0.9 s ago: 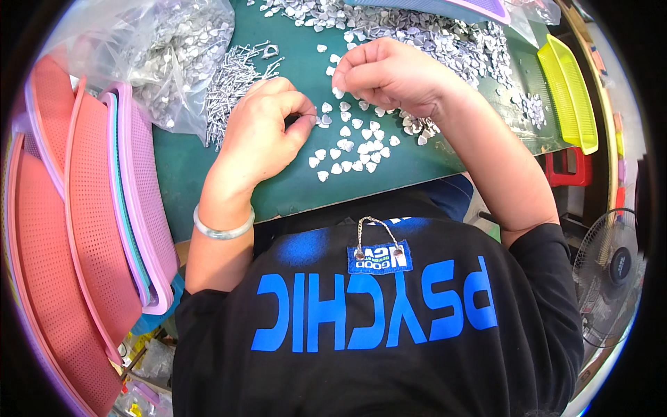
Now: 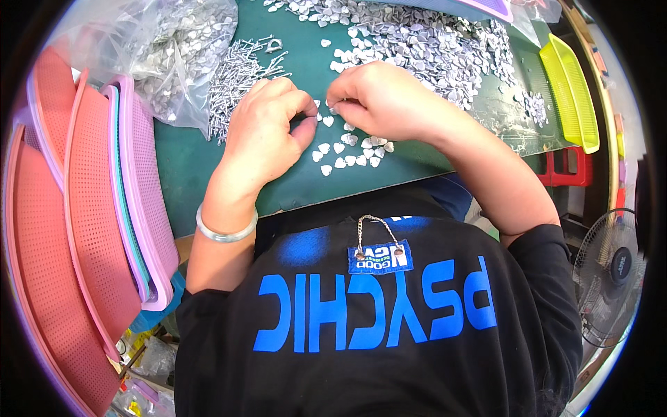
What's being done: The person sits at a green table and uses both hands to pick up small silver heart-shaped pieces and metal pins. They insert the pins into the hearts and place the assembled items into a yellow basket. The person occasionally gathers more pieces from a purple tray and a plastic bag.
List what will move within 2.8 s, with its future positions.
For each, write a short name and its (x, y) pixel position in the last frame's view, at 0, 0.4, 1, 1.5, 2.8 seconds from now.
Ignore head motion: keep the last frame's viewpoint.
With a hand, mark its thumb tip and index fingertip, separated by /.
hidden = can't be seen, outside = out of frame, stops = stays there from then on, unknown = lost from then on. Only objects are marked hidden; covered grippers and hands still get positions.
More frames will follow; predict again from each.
left hand: (307, 120)/(307, 113) (299, 133)/(301, 121) (288, 121)/(292, 113) (289, 114)/(290, 106) (268, 116)/(295, 90)
right hand: (345, 111)/(338, 105) (341, 123)/(333, 115) (329, 101)/(323, 98) (328, 88)/(327, 90) (379, 113)/(354, 107)

